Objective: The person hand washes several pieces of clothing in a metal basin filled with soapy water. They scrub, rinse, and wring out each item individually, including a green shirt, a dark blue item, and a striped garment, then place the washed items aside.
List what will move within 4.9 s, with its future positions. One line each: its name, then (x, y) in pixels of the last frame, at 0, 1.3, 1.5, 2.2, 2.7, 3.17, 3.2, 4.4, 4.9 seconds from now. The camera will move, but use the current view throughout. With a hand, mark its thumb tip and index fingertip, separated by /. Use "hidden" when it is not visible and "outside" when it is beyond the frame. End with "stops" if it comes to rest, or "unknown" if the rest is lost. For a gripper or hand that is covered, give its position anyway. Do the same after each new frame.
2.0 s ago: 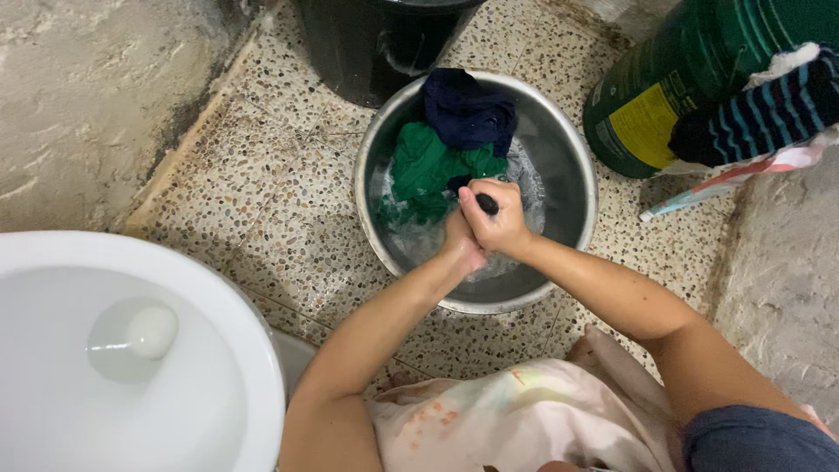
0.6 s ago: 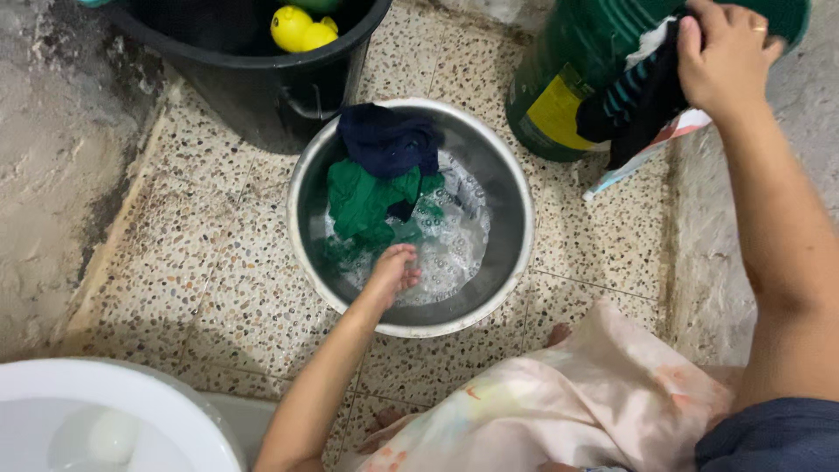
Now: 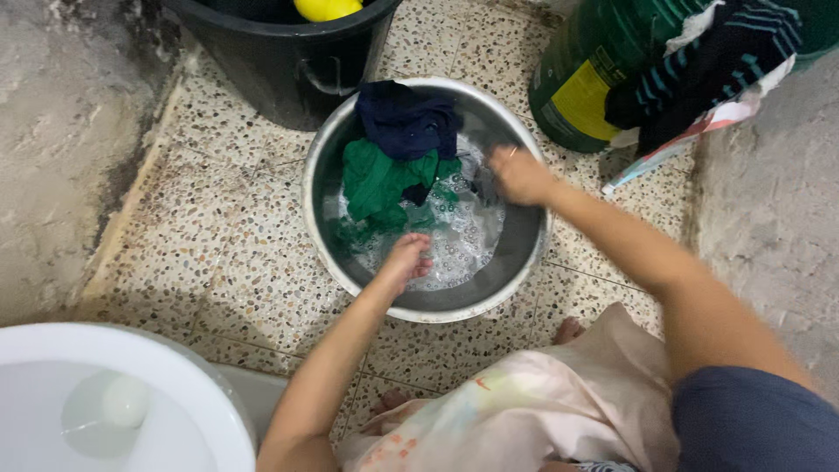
grey patterned underwear: hidden (509, 190) (467, 200) (417, 253) (434, 242) (438, 240) (438, 240) (445, 239) (481, 163)
navy blue garment: (408, 121) (408, 121) (408, 121) (426, 135) (439, 135) stops
left hand: (422, 244)/(426, 241) (459, 255)/(459, 229) (437, 266)/(448, 242) (428, 263)/(444, 238) (409, 236)/(408, 222) (405, 249)/(397, 229) (405, 248)/(397, 228) (430, 202)/(448, 209) (408, 215)/(417, 200)
right hand: (504, 181)/(497, 165) (537, 148)/(542, 137) (491, 162)/(490, 150) (435, 150)/(442, 122) (447, 168)/(488, 133) (473, 211)/(467, 204) (478, 206)/(474, 198) (438, 173)/(440, 176) (540, 87)/(548, 103)

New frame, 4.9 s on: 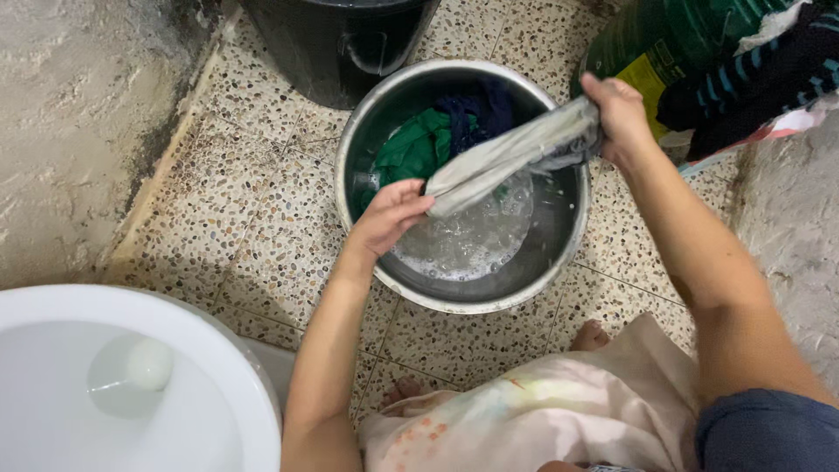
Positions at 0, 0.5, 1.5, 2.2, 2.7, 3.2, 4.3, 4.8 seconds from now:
grey patterned underwear: (514, 155) (466, 213) (459, 229) (491, 194) (457, 209) (480, 161) (493, 181) (464, 241)
left hand: (437, 202)/(445, 188) (419, 196)/(420, 194) (432, 231)/(424, 219) (447, 171)/(472, 160) (454, 189)/(474, 197) (415, 158)/(434, 156) (447, 205)/(445, 224) (414, 247)/(422, 232)
right hand: (582, 80)/(589, 97) (528, 204)/(530, 191) (474, 216)/(497, 179) (514, 204)/(505, 189) (429, 200)/(439, 215) (533, 106)/(546, 124) (532, 176)/(507, 128) (540, 226)/(516, 207)

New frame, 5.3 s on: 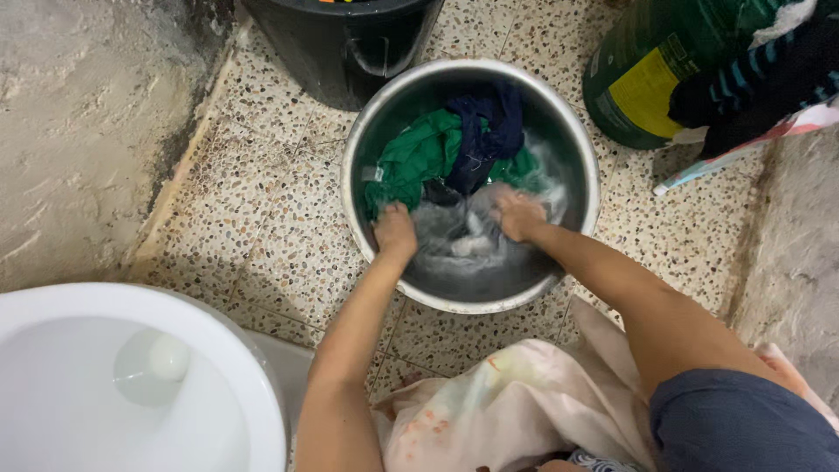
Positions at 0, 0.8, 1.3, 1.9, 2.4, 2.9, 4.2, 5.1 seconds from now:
grey patterned underwear: (459, 233) (464, 211) (459, 236) (500, 202) (481, 201) (453, 242) (463, 218) (451, 171)
left hand: (412, 229)/(404, 212) (395, 188)/(410, 185) (459, 238)/(481, 214) (427, 209)/(434, 190) (395, 176)/(419, 178) (445, 256)/(436, 233) (451, 186)/(472, 183) (367, 157)/(400, 144)
right hand: (483, 221)/(488, 203) (516, 226)/(503, 226) (508, 208)/(482, 214) (554, 163)/(543, 179) (561, 171)/(554, 185) (468, 240)/(468, 214) (435, 222)/(449, 198) (511, 131)/(514, 129)

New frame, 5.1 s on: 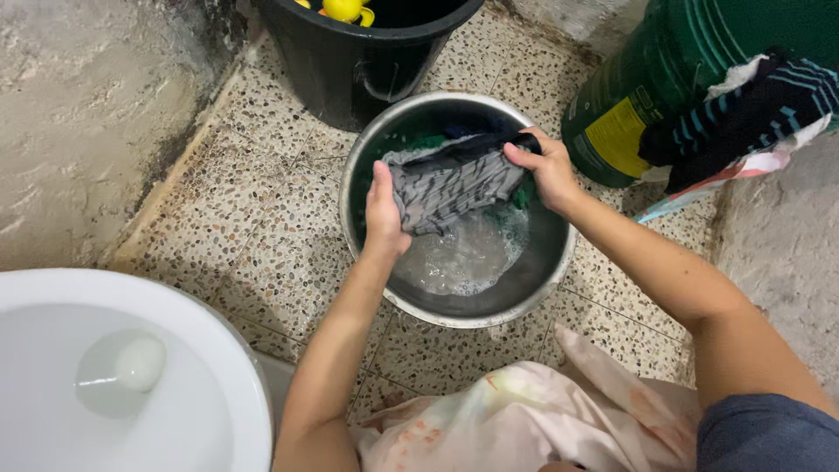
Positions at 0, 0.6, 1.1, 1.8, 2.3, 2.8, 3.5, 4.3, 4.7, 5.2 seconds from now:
grey patterned underwear: (452, 184) (463, 252) (452, 254) (456, 231) (441, 250) (452, 253) (462, 258) (453, 257) (445, 254) (488, 221)
left hand: (376, 163)/(407, 155) (417, 253)/(413, 220) (440, 293)/(431, 249) (421, 214)/(433, 217) (427, 202)/(457, 210) (439, 223)/(454, 229) (417, 230)/(399, 201) (426, 282)/(423, 237) (424, 225)/(445, 237) (472, 200)/(499, 216)
right hand: (510, 153)/(512, 151) (490, 249)/(487, 244) (478, 253)/(480, 210) (497, 222)/(516, 211) (434, 291)/(437, 237) (439, 249)/(450, 254) (498, 238)/(485, 224) (472, 250)/(472, 250) (465, 265)/(466, 268) (499, 170)/(489, 179)

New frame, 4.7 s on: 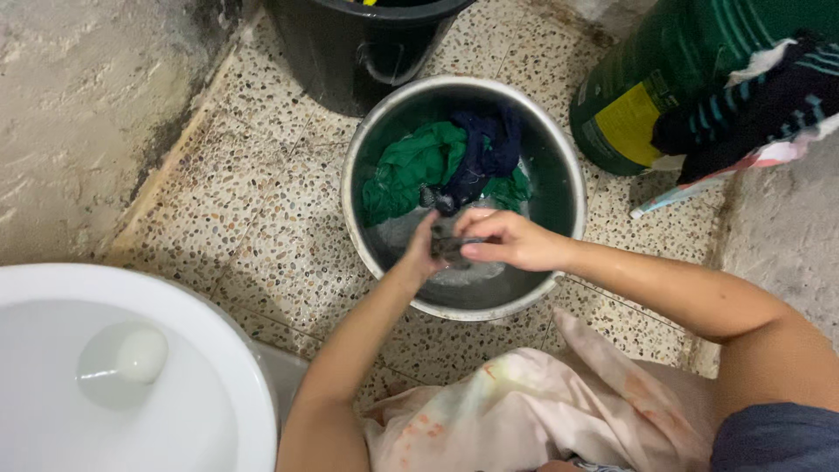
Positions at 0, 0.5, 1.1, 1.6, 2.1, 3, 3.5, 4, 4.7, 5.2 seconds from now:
grey patterned underwear: (452, 243) (501, 210) (497, 228) (541, 225) outside outside stops
navy blue garment: (486, 148) (486, 148) (486, 148) (486, 148) (486, 148) (486, 148) (484, 150) (507, 165) (467, 244) (457, 249)
left hand: (430, 212)/(450, 224) (482, 187)/(509, 203) (500, 220)/(494, 227) (513, 218)/(505, 215) (443, 245)/(439, 237) (443, 248)/(445, 252) (441, 245)/(443, 244) (475, 178)/(465, 140) (452, 248)/(440, 221) (439, 244)/(437, 217)
right hand: (474, 255)/(475, 258) (511, 156)/(499, 165) (485, 184)/(472, 193) (540, 176)/(529, 190) outside (558, 135)/(552, 122) (478, 169)/(493, 152) (528, 123)/(531, 115) (486, 232)/(494, 212) (477, 243)/(480, 222)

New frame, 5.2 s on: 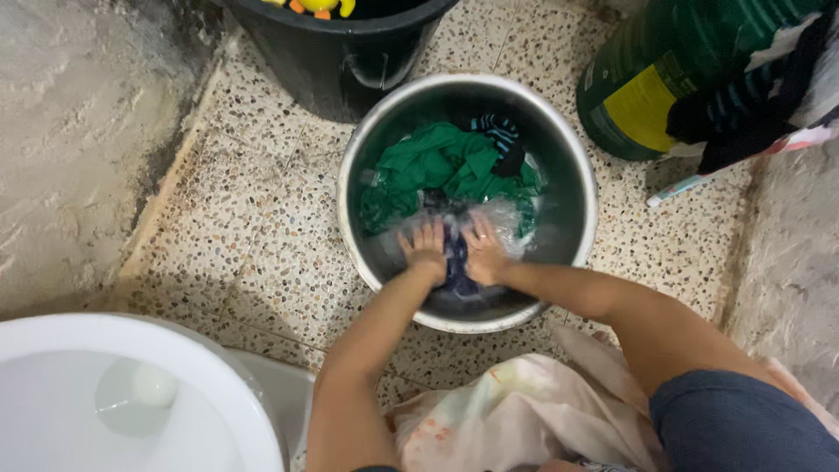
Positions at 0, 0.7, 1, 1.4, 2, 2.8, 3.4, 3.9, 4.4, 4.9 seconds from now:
navy blue garment: (455, 256) (457, 239) (462, 230) (459, 237) (466, 251) (459, 244) (465, 245) (485, 209) (454, 239) (483, 181)
left hand: (437, 252)/(432, 224) (439, 225)/(433, 213) (418, 212)/(421, 207) (427, 182)/(460, 190) (445, 208)/(462, 221) (432, 291)/(429, 222) (447, 250)/(433, 218) (438, 203)/(469, 205) (447, 211)/(459, 216) (392, 192)/(405, 208)
right hand: (474, 248)/(476, 226) (465, 221)/(472, 212) (483, 232)/(510, 218) (441, 270)/(439, 234) (464, 204)/(466, 224) (481, 231)/(487, 208) (480, 224)/(482, 215) (515, 210)/(516, 176) (444, 227)/(461, 235) (584, 102)/(582, 124)

